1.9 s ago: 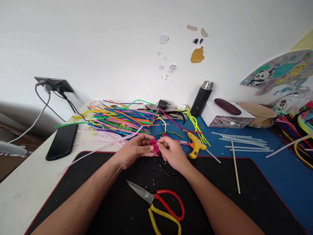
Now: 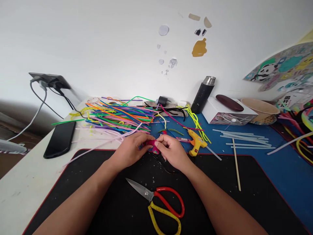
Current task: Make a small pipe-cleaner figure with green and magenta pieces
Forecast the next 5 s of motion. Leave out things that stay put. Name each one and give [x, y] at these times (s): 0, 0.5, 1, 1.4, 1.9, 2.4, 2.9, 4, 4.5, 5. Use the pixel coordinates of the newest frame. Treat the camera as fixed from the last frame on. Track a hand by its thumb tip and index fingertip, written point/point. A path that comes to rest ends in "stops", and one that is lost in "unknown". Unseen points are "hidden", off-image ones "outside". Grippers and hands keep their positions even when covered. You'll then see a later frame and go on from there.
left hand: [151, 145]/[156, 141] [152, 146]/[156, 143] [152, 146]/[156, 143] [154, 147]/[156, 138] [154, 146]/[156, 142] [155, 147]/[156, 143] [155, 147]/[156, 143] [154, 145]/[154, 139] [149, 137]/[149, 133] [145, 142]/[147, 144]

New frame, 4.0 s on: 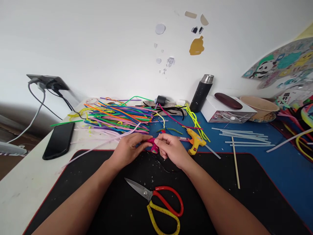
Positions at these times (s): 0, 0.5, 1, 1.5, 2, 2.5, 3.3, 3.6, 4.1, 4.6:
magenta pipe-cleaner coil: hidden [144, 142] [146, 142] [145, 132] [149, 138] [150, 139] stops
left hand: [152, 144]/[152, 138] [147, 137]/[147, 132] [144, 142]/[145, 143] [145, 134]/[143, 133] [152, 140]/[149, 137] [152, 140]/[152, 135] [153, 140]/[151, 137] [155, 143]/[154, 137] [153, 140]/[151, 139] [153, 139]/[152, 138]
right hand: [153, 139]/[157, 144] [155, 138]/[158, 142] [155, 138]/[158, 142] [157, 137]/[159, 141] [156, 138]/[157, 142] [155, 139]/[156, 142] [153, 139]/[153, 139] stops

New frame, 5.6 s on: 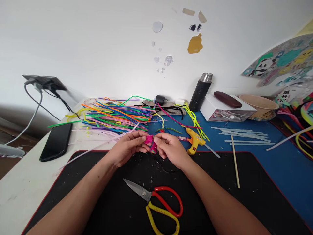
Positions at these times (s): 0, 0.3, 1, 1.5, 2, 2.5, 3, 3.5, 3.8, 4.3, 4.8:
left hand: [148, 138]/[149, 136] [148, 138]/[149, 136] [150, 139]/[148, 137] [148, 138]/[148, 136] [151, 140]/[151, 137] [147, 141]/[148, 142] [150, 137]/[149, 136] [152, 138]/[149, 142] [151, 138]/[147, 143] [153, 145]/[153, 135] [153, 141]/[152, 140]

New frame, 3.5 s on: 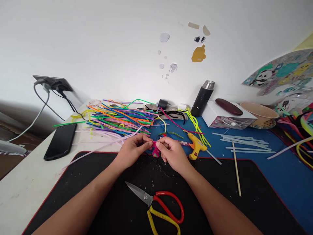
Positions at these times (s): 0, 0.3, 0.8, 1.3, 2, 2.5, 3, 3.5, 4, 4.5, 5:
left hand: [155, 142]/[152, 145] [154, 142]/[150, 146] [156, 148]/[157, 139] [156, 145]/[155, 144] [156, 141]/[156, 144] [158, 145]/[156, 144] [154, 142]/[152, 142] [156, 144]/[153, 143] stops

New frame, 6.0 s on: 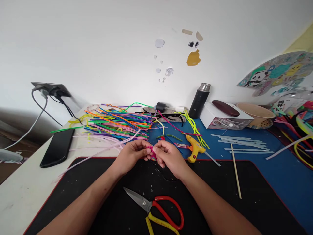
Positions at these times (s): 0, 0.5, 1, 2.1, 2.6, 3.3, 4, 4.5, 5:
magenta, yellow and white pipe-cleaner figure: [154, 157] [154, 157] [154, 157] [158, 150] [157, 151] [158, 150] [159, 146] [154, 151] [154, 151]
short pale pink pipe cleaner: hidden hidden hidden [165, 156] [165, 156] [162, 153] [163, 153] [161, 140] [149, 149]
left hand: [155, 150]/[152, 150] [154, 148]/[151, 146] [153, 147]/[151, 146] [144, 144]/[145, 145] [142, 143]/[143, 143] [145, 143]/[147, 143] [156, 157]/[161, 160] [158, 158]/[161, 158] [154, 148]/[152, 149]
right hand: [151, 146]/[154, 151] [151, 146]/[154, 150] [152, 146]/[153, 151] [162, 137]/[162, 141] [164, 142]/[167, 148] [165, 156]/[167, 158] [165, 154]/[168, 159] [162, 143]/[166, 149] [154, 150]/[158, 156]

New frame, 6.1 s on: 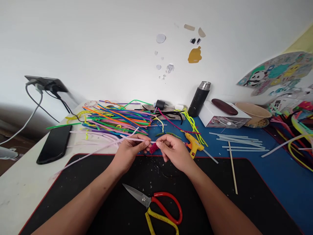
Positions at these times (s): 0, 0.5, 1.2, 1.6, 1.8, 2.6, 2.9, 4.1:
short pale pink pipe cleaner: [139, 140] [142, 137] [156, 146] [146, 137] [142, 142] [139, 137] [137, 135] [129, 133]
left hand: [152, 141]/[150, 143] [149, 137]/[149, 139] [157, 149]/[152, 162] [145, 141]/[150, 135] [153, 146]/[156, 141] [155, 144]/[152, 146] [151, 140]/[149, 142] [145, 136]/[144, 140]
right hand: [156, 141]/[156, 144] [156, 145]/[157, 149] [158, 138]/[158, 143] [157, 138]/[160, 146] [154, 141]/[158, 149] [153, 146]/[154, 151] [159, 138]/[160, 144] [165, 223]/[154, 203]

